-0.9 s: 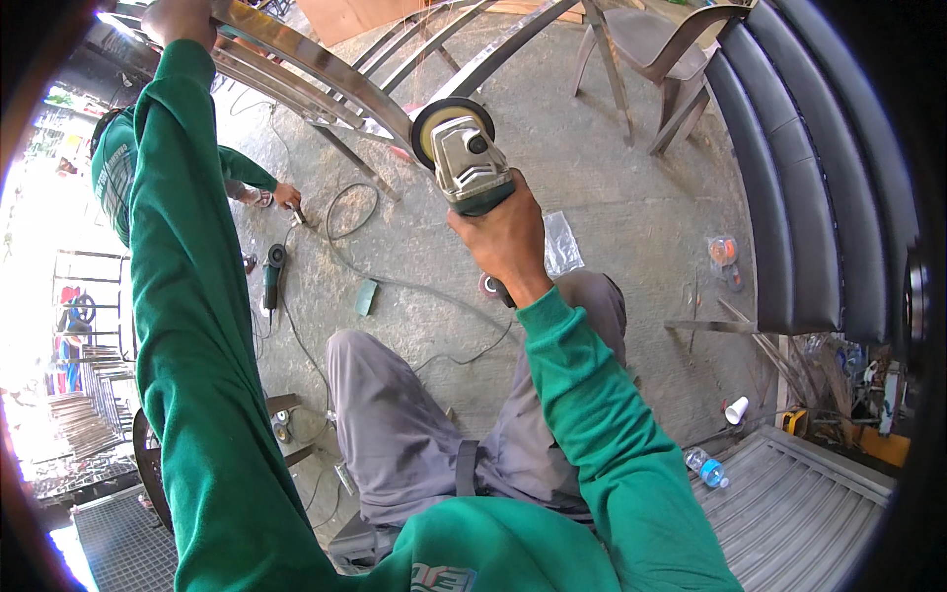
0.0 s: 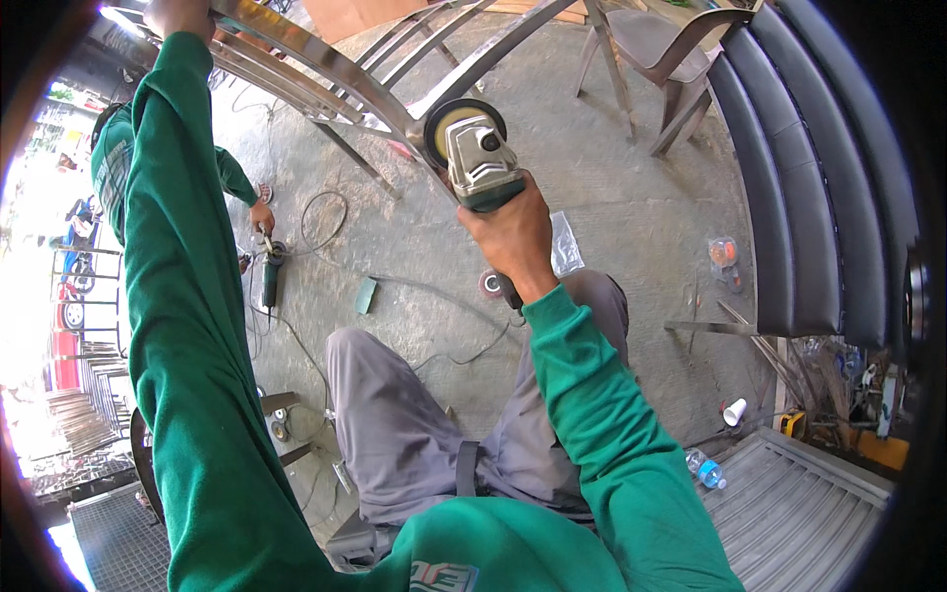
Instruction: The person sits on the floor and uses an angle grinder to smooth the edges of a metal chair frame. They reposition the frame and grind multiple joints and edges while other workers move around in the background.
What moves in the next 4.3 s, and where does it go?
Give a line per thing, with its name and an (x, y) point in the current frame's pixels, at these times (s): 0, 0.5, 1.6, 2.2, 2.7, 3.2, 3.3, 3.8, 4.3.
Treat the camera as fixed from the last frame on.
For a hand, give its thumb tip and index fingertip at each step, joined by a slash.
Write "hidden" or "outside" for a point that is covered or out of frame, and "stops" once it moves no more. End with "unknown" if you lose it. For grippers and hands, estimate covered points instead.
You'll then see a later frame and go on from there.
teal and silver angle grinder: (487, 185) (484, 185) (495, 178) (496, 179) (556, 205) (658, 238) (663, 250) (699, 302) (703, 303)
stainless steel chair frame: (382, 86) (382, 86) (384, 85) (385, 85) (391, 92) (438, 108) (446, 103) (452, 91) (446, 109)
left hand: outside/(191, 7) outside outside outside outside outside outside (601, 128)/(544, 105) (590, 138)/(538, 127)
right hand: (463, 210)/(496, 185) (456, 211)/(497, 184) (463, 202)/(508, 175) (464, 200)/(508, 178) (519, 215)/(538, 194) (627, 240)/(636, 228) (635, 249)/(645, 236) (688, 288)/(697, 271) (700, 285)/(706, 269)

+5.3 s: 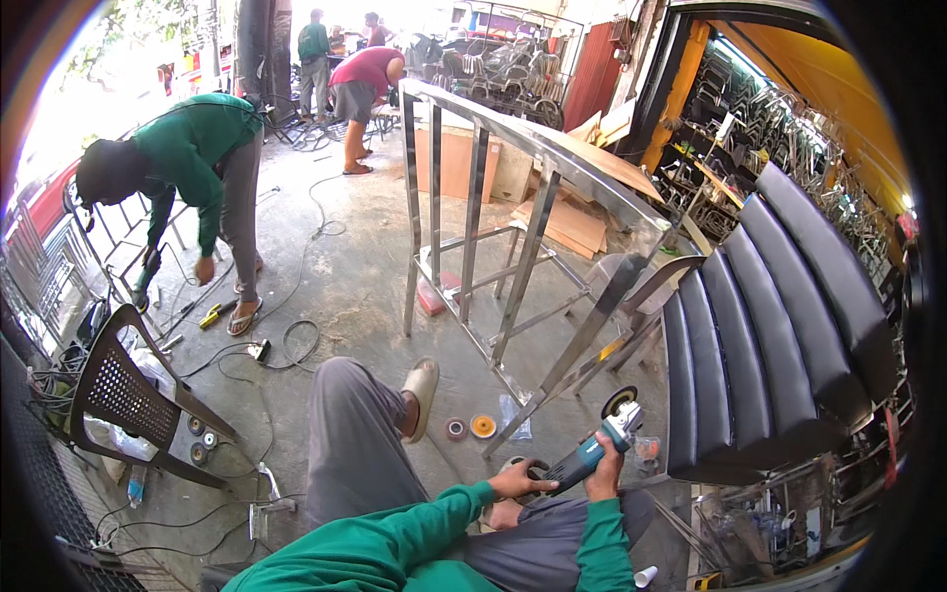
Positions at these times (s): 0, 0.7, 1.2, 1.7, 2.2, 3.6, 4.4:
teal and silver angle grinder: (595, 450) (584, 468) (551, 478) (506, 463) (478, 450) (418, 467) (421, 470)
left hand: (557, 487)/(543, 471) (552, 505)/(551, 487) (528, 518)/(538, 486) (509, 510)/(504, 484) (480, 485)/(469, 461) (427, 491)/(407, 481) (453, 498)/(443, 503)
right hand: (599, 435)/(601, 431) (584, 459)/(585, 447) (544, 482)/(549, 459) (495, 488)/(497, 466) (487, 471)/(498, 460) (462, 497)/(464, 487) (466, 493)/(467, 483)

